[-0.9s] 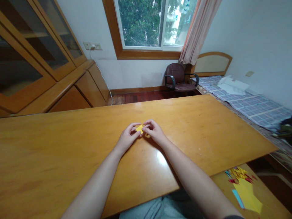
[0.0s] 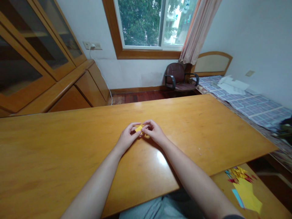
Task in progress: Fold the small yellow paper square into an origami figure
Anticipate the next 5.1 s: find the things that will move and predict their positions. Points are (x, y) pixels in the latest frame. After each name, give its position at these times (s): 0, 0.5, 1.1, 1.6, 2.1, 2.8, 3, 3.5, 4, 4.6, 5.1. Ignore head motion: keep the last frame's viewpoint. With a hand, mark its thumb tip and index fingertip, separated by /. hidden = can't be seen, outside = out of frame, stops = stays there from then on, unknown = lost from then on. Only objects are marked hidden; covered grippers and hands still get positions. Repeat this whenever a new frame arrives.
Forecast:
left hand: (141, 132)/(140, 125) (141, 132)/(140, 125) (141, 132)/(140, 124) (141, 131)/(140, 124) (138, 134)/(139, 124) (140, 132)/(139, 124) (140, 132)/(140, 124) (140, 131)/(139, 123) (140, 131)/(139, 123) (139, 130)/(138, 123) (137, 128)/(135, 122)

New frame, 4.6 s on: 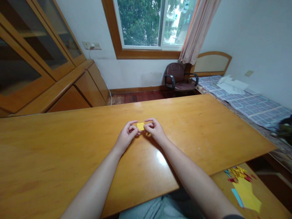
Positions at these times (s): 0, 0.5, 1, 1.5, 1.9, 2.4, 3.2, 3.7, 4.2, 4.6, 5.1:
left hand: (139, 130)/(138, 123) (137, 127)/(135, 122) (138, 129)/(137, 123) (137, 129)/(137, 123) (137, 129)/(137, 124) (137, 128)/(137, 125) (140, 131)/(140, 128) (139, 130)/(140, 133) stops
right hand: (144, 127)/(146, 122) (143, 130)/(143, 122) (142, 130)/(142, 127) (142, 130)/(141, 125) (142, 130)/(141, 125) (143, 129)/(143, 127) (143, 128)/(143, 128) (142, 129)/(141, 128) (142, 130)/(139, 129) stops

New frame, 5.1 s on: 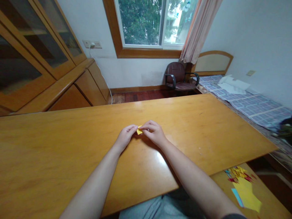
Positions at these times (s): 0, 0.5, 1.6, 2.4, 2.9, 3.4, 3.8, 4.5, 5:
left hand: (138, 128)/(139, 133) (138, 127)/(140, 132) (140, 128)/(140, 131) (143, 133)/(142, 136) (144, 133)/(143, 136) (141, 131)/(141, 132) (140, 129)/(140, 130) stops
right hand: (143, 129)/(139, 130) (143, 127)/(142, 124) (142, 130)/(143, 123) (143, 128)/(144, 122) (142, 130)/(143, 124) (143, 128)/(144, 123) (142, 128)/(144, 126) (138, 133)/(141, 126) (141, 130)/(142, 125)

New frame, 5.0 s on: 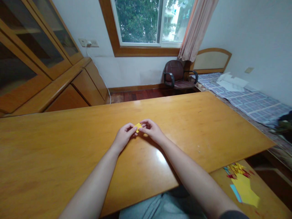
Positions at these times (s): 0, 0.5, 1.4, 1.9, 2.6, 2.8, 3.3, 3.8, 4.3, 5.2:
right hand: (140, 129)/(141, 124) (139, 129)/(141, 126) (140, 129)/(141, 126) (140, 129)/(141, 126) (140, 128)/(141, 124) (141, 127)/(142, 124) (142, 126)/(142, 122) (142, 127)/(142, 123) (144, 123)/(143, 121) (143, 126)/(142, 122)

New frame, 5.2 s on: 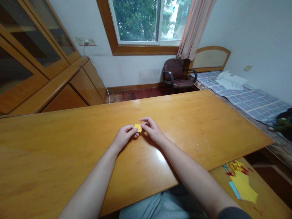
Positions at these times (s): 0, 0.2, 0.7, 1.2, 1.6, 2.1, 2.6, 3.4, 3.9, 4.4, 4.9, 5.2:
right hand: (142, 125)/(141, 122) (139, 129)/(140, 122) (141, 126)/(142, 121) (142, 124)/(142, 121) (137, 130)/(140, 121) (140, 128)/(141, 121) (142, 125)/(143, 120) (142, 125)/(142, 120) (140, 129)/(141, 120) (142, 127)/(143, 118) stops

